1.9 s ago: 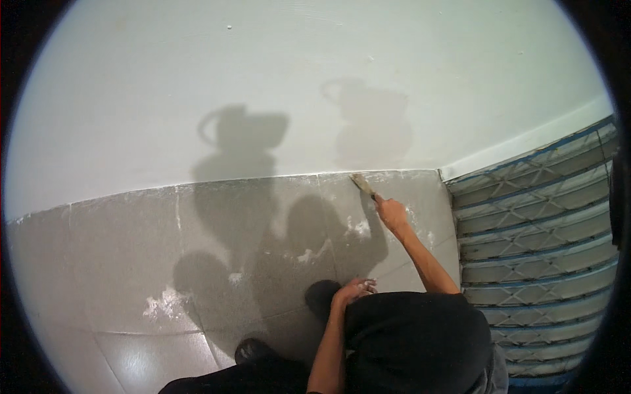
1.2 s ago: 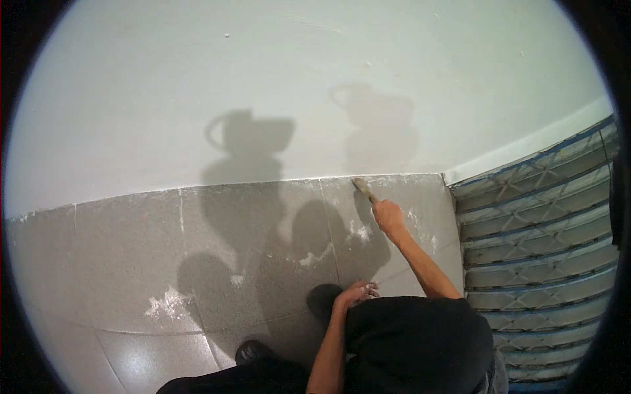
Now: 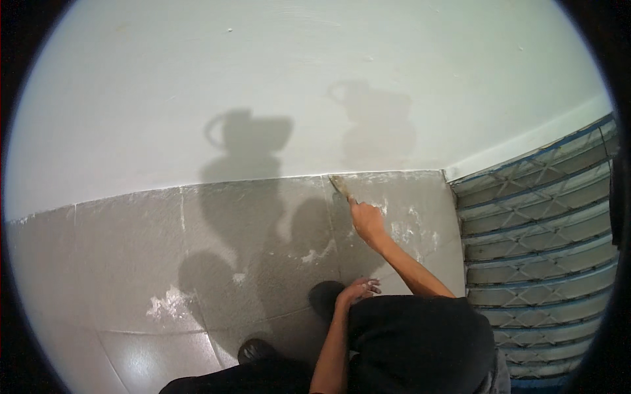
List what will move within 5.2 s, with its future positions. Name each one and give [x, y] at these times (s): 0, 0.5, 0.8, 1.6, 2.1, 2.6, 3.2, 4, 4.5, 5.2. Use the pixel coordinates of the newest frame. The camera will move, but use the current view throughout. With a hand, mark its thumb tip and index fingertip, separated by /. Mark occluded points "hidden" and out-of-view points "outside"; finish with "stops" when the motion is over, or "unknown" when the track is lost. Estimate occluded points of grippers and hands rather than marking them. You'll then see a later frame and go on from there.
metal putty knife with black handle: [345, 191] [330, 194] [339, 193] [328, 202] [311, 208] [318, 211] [319, 209] [307, 204] [305, 204] [313, 214]
left hand: [372, 282]/[377, 279] [372, 281]/[377, 279] [372, 283]/[378, 278] [372, 288]/[371, 283] [371, 286]/[369, 282] [371, 288]/[371, 283] [372, 292]/[372, 284] [368, 295]/[367, 286] [371, 294]/[370, 285] [368, 289]/[369, 284]
right hand: [361, 208]/[357, 198] [345, 212]/[344, 204] [347, 210]/[348, 204] [333, 225]/[335, 210] [326, 233]/[322, 214] [326, 232]/[327, 217] [328, 229]/[329, 216] [314, 227]/[315, 211] [314, 224]/[317, 210] [321, 230]/[325, 217]

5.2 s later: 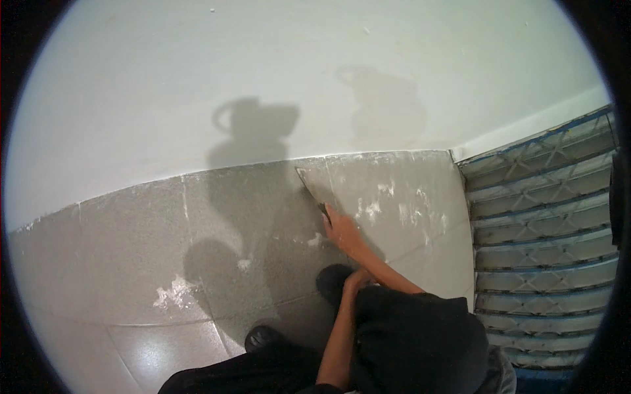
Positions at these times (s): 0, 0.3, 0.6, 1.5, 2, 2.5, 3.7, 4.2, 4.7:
metal putty knife with black handle: [317, 196] [321, 199] [316, 204] [344, 186] [347, 183] [359, 176] [354, 180] [367, 177] [362, 179]
right hand: [326, 213]/[329, 200] [328, 215]/[330, 203] [328, 219]/[330, 207] [354, 202]/[355, 193] [362, 196]/[363, 188] [362, 190]/[362, 180] [363, 192]/[362, 184] [371, 192]/[371, 182] [371, 194]/[372, 186]

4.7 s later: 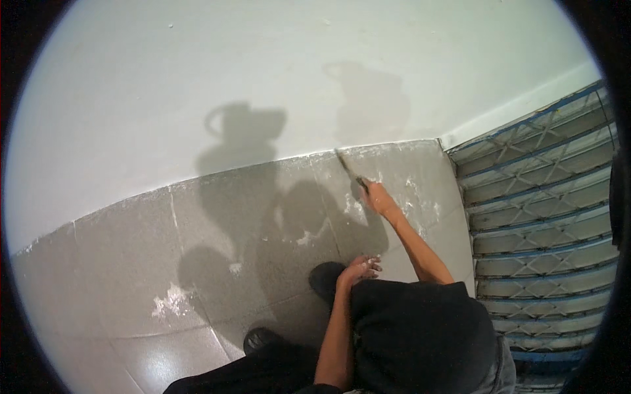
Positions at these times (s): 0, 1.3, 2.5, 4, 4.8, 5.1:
metal putty knife with black handle: [355, 174] [384, 171] [399, 168] [387, 181] [345, 174] [372, 174]
left hand: [374, 258]/[381, 257] [379, 256]/[384, 257] [377, 255]/[381, 257] [325, 180]/[317, 167] [317, 175]/[311, 156] [334, 175]/[331, 157]
right hand: [365, 188]/[365, 181] [385, 185]/[386, 180] [395, 170]/[390, 178] [392, 186]/[390, 186] [356, 184]/[355, 183] [378, 181]/[377, 186]

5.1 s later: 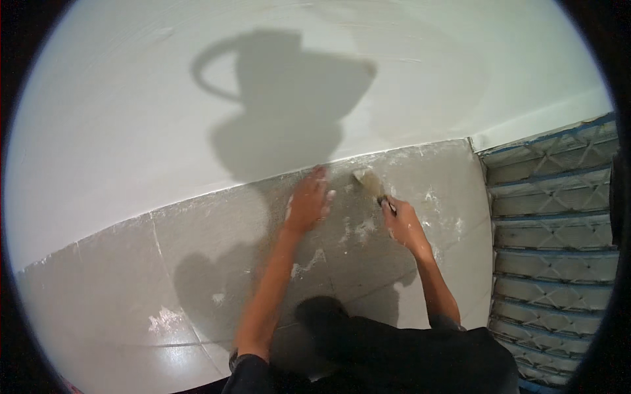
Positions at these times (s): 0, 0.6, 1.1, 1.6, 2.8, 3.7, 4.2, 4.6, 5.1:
metal putty knife with black handle: [378, 192] [390, 180] [385, 175] [382, 191] [391, 182] [401, 190] [398, 175] [418, 162] [427, 164]
left hand: [331, 190]/[328, 169] [355, 195]/[350, 170] [365, 197]/[364, 175] [353, 202]/[352, 181] [321, 193]/[315, 171] stops
right hand: [383, 203]/[383, 206] [391, 193]/[390, 193] [392, 187]/[392, 187] [387, 197]/[389, 195] [396, 185]/[400, 190] [408, 183]/[415, 192] [402, 176]/[414, 189] [420, 165]/[422, 174] [427, 167]/[426, 173]

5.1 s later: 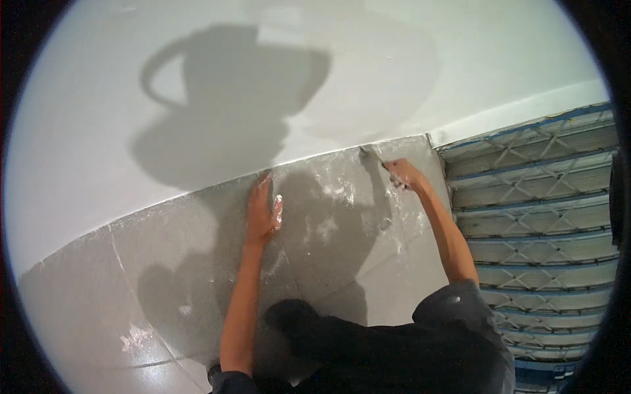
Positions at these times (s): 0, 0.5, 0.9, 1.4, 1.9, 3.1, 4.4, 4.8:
metal putty knife with black handle: [383, 162] [402, 157] [394, 180] [401, 155] [403, 152] [389, 155] [428, 271] [423, 287]
left hand: [278, 196]/[267, 174] [277, 196]/[266, 174] [275, 198]/[266, 176] [279, 197]/[270, 175] [277, 197]/[269, 175] [278, 196]/[269, 174] [359, 177]/[358, 153] [360, 191]/[361, 170]
right hand: [383, 164]/[381, 170] [400, 157]/[399, 166] [399, 174]/[401, 184] [403, 154]/[408, 164] [403, 151]/[404, 157] [393, 154]/[392, 158] [437, 282]/[433, 282] [433, 297]/[430, 297]

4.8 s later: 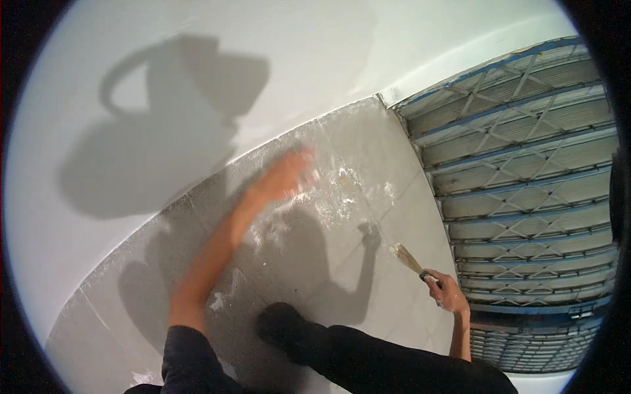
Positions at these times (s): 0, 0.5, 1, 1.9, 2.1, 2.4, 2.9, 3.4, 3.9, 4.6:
metal putty knife with black handle: [415, 266] [401, 257] [400, 256] [380, 261] [379, 257] [377, 262] [380, 262] [384, 270] [386, 272] [394, 268]
left hand: [319, 177]/[316, 153] [322, 210]/[323, 181] [327, 202]/[325, 175] [266, 250]/[268, 212] [201, 245]/[195, 203] [251, 267]/[252, 227] [281, 230]/[280, 192] [314, 215]/[312, 180] [331, 215]/[327, 184] [327, 164]/[320, 141]
right hand: [428, 276]/[425, 274] [418, 269]/[414, 263] [413, 270]/[409, 263] [395, 270]/[390, 265] [396, 267]/[391, 263] [392, 270]/[387, 265] [394, 271]/[390, 267] [399, 280]/[394, 275] [400, 283]/[395, 278] [405, 283]/[403, 275]

